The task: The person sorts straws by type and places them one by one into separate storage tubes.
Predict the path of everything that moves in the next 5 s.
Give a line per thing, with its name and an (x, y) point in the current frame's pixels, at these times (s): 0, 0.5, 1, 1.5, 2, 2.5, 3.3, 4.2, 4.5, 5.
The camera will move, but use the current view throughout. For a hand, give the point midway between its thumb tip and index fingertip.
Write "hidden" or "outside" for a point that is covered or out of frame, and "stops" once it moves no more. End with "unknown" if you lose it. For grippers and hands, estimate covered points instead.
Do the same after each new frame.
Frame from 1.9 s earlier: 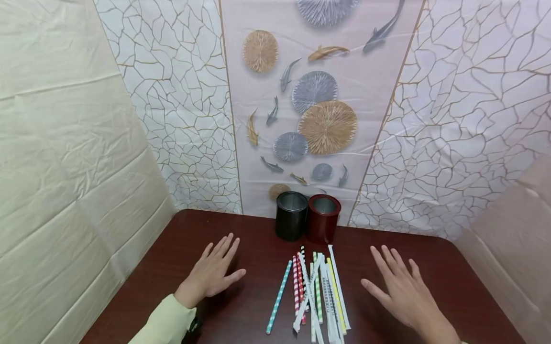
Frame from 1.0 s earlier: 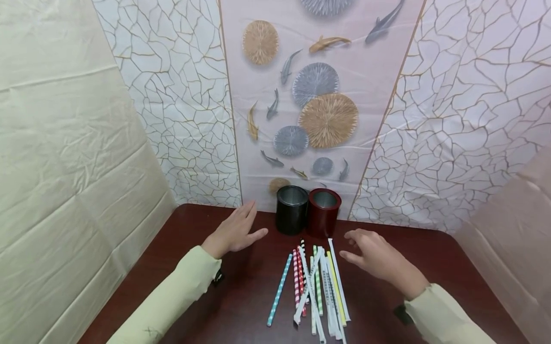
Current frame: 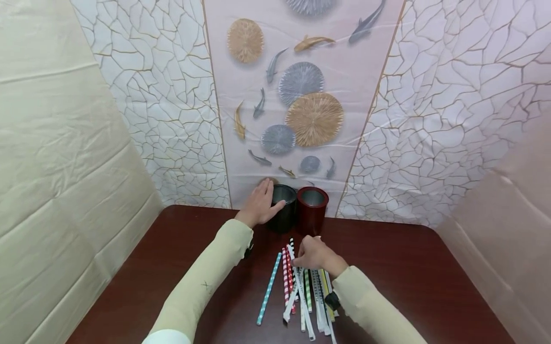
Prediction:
white paper-wrapped straw: (300, 290) (300, 291) (303, 289) (305, 279) (310, 248) (303, 192) (297, 166) (279, 198) stops
right hand: (305, 262) (302, 266) (302, 266) (306, 255) (310, 224) (311, 174) (308, 159) (324, 182) (331, 202) (336, 226)

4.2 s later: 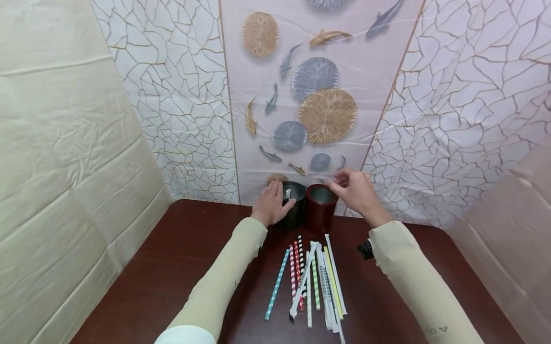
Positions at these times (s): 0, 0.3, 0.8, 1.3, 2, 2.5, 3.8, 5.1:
white paper-wrapped straw: (337, 274) (337, 274) (337, 274) (337, 274) (337, 274) (337, 273) (346, 265) (328, 182)
right hand: (335, 180) (342, 200) (347, 225) (341, 240) (338, 247) (336, 248) (341, 237) (334, 161)

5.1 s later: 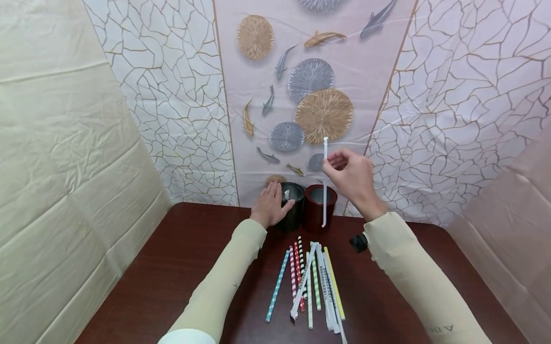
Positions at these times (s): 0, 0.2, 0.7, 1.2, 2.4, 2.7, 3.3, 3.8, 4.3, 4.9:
white paper-wrapped straw: (325, 183) (319, 177) (311, 164) (300, 175) (303, 190) stops
right hand: (331, 161) (326, 156) (323, 151) (310, 162) (330, 184) (330, 201) (323, 231) (316, 256) stops

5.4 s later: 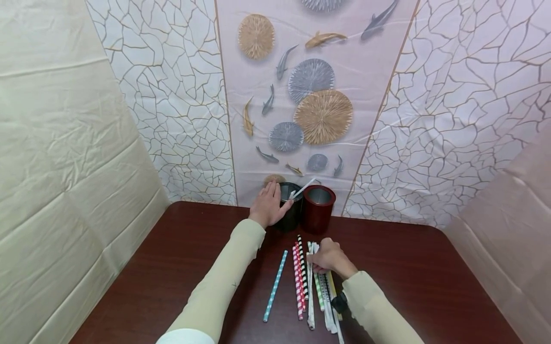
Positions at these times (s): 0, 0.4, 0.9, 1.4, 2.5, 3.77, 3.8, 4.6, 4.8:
white paper-wrapped straw: (311, 285) (315, 282) (320, 270) (321, 246) (332, 177) (301, 165) (299, 167) (300, 189) (300, 189)
right hand: (315, 259) (320, 256) (322, 246) (325, 225) (343, 167) (309, 159) (308, 160) (343, 174) (348, 180)

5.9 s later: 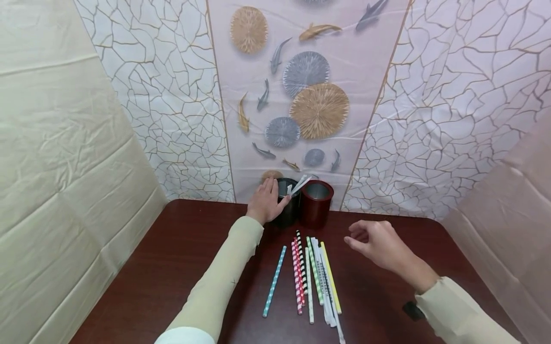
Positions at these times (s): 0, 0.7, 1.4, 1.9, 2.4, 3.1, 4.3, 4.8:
white paper-wrapped straw: (331, 292) (331, 292) (331, 292) (331, 292) (329, 294) (329, 294) (331, 267) (325, 225)
right hand: (351, 235) (338, 260) (330, 270) (333, 268) (330, 268) (330, 268) (328, 242) (322, 200)

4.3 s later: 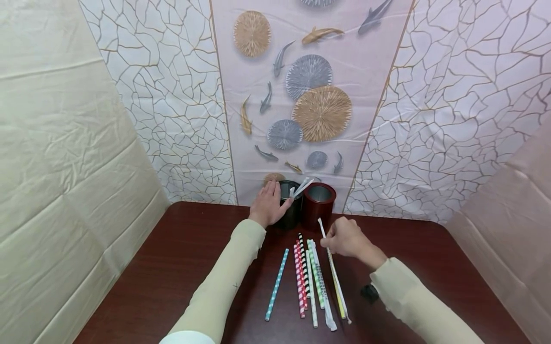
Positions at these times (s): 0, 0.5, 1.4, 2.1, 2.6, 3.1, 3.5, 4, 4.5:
white paper-wrapped straw: (334, 269) (327, 227) (313, 148) (301, 188) stops
right hand: (331, 244) (325, 202) (323, 137) (308, 160) (333, 166) (344, 202) (341, 240) (331, 266) (326, 271)

